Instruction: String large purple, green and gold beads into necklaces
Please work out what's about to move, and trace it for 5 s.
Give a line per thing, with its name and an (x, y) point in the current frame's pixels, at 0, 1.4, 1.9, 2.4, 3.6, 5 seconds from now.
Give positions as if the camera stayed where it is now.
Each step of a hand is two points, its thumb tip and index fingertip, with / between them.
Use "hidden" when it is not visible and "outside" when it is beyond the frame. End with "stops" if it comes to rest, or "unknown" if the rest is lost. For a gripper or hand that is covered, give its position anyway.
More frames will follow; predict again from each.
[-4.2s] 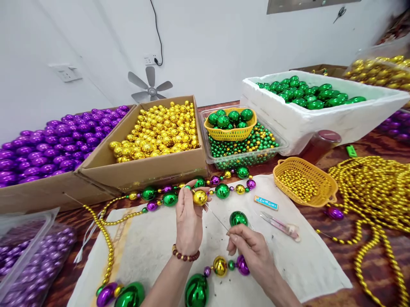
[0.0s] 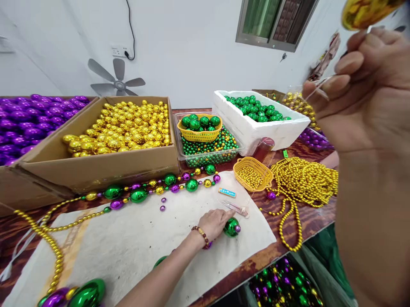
long beading needle: hidden (202, 186) (196, 206) (189, 199) hidden (187, 187)
large gold bead: hidden (209, 192) (201, 211) (200, 208) hidden (194, 193)
small green bead: hidden (202, 185) (193, 204) (192, 201) hidden (188, 187)
extra-large green bead: (232, 227) (231, 236) stops
left hand: (234, 214)/(229, 224) (168, 192)/(172, 189) (162, 204)/(165, 204) (163, 209)/(163, 207) (16, 181)/(23, 177) unknown

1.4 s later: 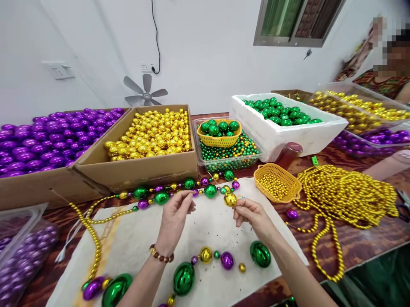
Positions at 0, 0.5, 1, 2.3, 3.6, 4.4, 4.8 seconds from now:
long beading needle: (224, 192) (216, 212) (209, 204) hidden (207, 192) (196, 205) (195, 209)
large gold bead: (231, 200) (222, 218) (220, 214) hidden (214, 198) (208, 215) (209, 220)
small green bead: (223, 191) (214, 209) (212, 207) hidden (208, 192) (200, 207) (199, 213)
large purple bead: hidden hidden hidden hidden hidden (163, 199) (178, 192)
left hand: (191, 196)/(194, 194) (183, 207)/(186, 207) (184, 212)/(184, 210) (74, 179)/(78, 176) unknown
right hand: (237, 207)/(236, 211) (229, 224)/(229, 227) (227, 221)/(226, 224) unknown

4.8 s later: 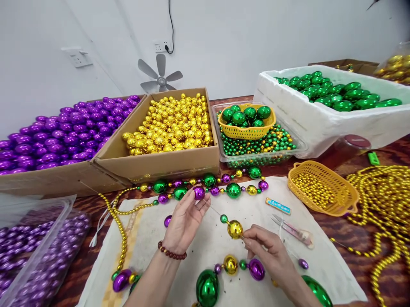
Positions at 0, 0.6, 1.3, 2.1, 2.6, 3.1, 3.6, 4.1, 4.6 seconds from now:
long beading needle: (218, 213) (217, 213) (223, 217) (236, 215) (238, 196) (240, 192) (231, 184) (234, 203) (235, 207)
large gold bead: (235, 229) (232, 227) (228, 225) (240, 223) (250, 225) (253, 223) (252, 217) (247, 219) (246, 220)
small green bead: (224, 218) (222, 217) (220, 212) (235, 211) (246, 216) (248, 212) (243, 204) (237, 207) (237, 210)
large purple bead: (199, 194) (202, 196) (211, 198) (229, 201) (240, 205) (242, 202) (236, 193) (229, 198) (229, 201)
small gold bead: hidden hidden hidden hidden hidden hidden (223, 171) (215, 179) (223, 192)
left hand: (194, 193)/(198, 189) (198, 197)/(199, 184) (207, 200)/(208, 185) (228, 203)/(227, 189) (252, 150)/(255, 151) (255, 140)/(253, 139) (223, 168)/(228, 166) (214, 175)/(219, 172) (222, 188)/(225, 188)
right hand: (246, 238)/(242, 243) (241, 236)/(238, 241) (236, 238)/(233, 240) (245, 230)/(244, 235) (260, 228)/(254, 234) (264, 226)/(257, 232) (264, 223)/(259, 231) (256, 225)/(254, 232) (255, 225)/(255, 232)

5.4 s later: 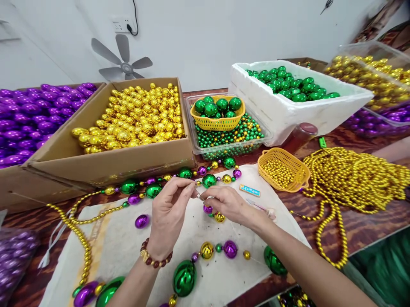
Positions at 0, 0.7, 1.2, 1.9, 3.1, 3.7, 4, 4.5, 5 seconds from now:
long beading needle: (198, 194) (206, 144) outside (284, 99) (251, 153) (214, 183) (203, 206) (198, 214) (198, 215)
large gold bead: (219, 217) (227, 218) (258, 225) stops
small green bead: (212, 214) (234, 218) (247, 220) stops
large purple bead: (208, 208) (220, 207) (238, 218) stops
extra-large green bead: hidden hidden hidden hidden (219, 143) (197, 194) (177, 186) (174, 184) (186, 198)
left hand: (194, 187)/(198, 187) (223, 201)/(230, 197) (235, 216)/(242, 218) (222, 211)/(225, 210) (217, 141)/(213, 136) (200, 198)/(196, 182) (168, 177)/(180, 172) (163, 174)/(176, 171) (174, 190)/(184, 180)
right hand: (207, 201)/(200, 203) (206, 146)/(205, 157) (308, 12)/(286, 40) (282, 142)/(273, 139) (253, 180)/(247, 176) (225, 208)/(219, 206) (222, 230)/(214, 229) (218, 238)/(210, 235) (207, 228)/(200, 228)

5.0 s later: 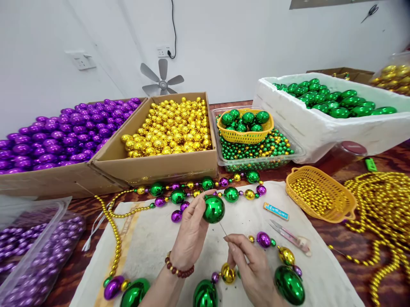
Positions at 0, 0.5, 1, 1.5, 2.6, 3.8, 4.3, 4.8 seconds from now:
long beading needle: (222, 229) (231, 202) (227, 217) (214, 219) (211, 222) (251, 197) (235, 194) (227, 197)
extra-large green bead: (213, 209) (238, 221) (232, 225) (228, 233) (227, 232) (237, 243) (232, 235) (233, 234)
small purple bead: (200, 214) (200, 214) (201, 215) (198, 205) (214, 224) (238, 242) (228, 226) (226, 236)
left hand: (203, 200)/(211, 191) (225, 222)/(228, 208) (204, 216)/(207, 214) (195, 202)/(199, 198) (204, 208)/(203, 196) (192, 151)/(191, 149) (191, 154)/(187, 155) (196, 158)/(200, 151)
right hand: (231, 245)/(223, 243) (244, 236)/(241, 241) (240, 238)/(239, 246) (241, 244)/(240, 256) (240, 238)/(238, 245) (247, 218)/(239, 222) (244, 223)/(232, 218) (240, 226)/(231, 222)

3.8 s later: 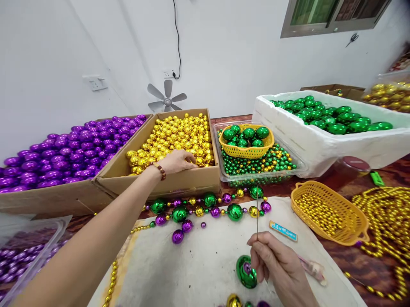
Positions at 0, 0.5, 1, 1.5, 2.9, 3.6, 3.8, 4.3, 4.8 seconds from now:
long beading needle: (258, 217) (241, 213) (233, 216) (214, 240) (217, 216) (234, 214) (244, 213) (248, 216) (262, 212)
extra-large green bead: (246, 271) (239, 259) (240, 259) (230, 255) (228, 257) (230, 252) (232, 251) (234, 251) (237, 252)
small purple bead: (247, 269) (234, 251) (233, 262) hidden (228, 274) (235, 269) (238, 267) (244, 266) (250, 271)
large gold bead: hidden hidden (200, 175) (193, 208) (227, 236) (238, 232) (246, 235) (250, 237) (265, 232)
left hand: (196, 167)/(195, 165) (195, 170)/(191, 171) (201, 177)/(205, 169) (188, 205)/(196, 198) (214, 253)/(216, 230) (218, 197)/(224, 192) (235, 174)/(240, 175) (240, 170)/(238, 166) (245, 168)/(242, 163)
right hand: (255, 241)/(247, 244) (251, 247)/(238, 240) (248, 249)/(238, 245) (234, 268)/(226, 264) (234, 250)/(229, 254) (243, 247)/(238, 251) (249, 250)/(244, 253) (255, 253)/(248, 255) (269, 250)/(263, 252)

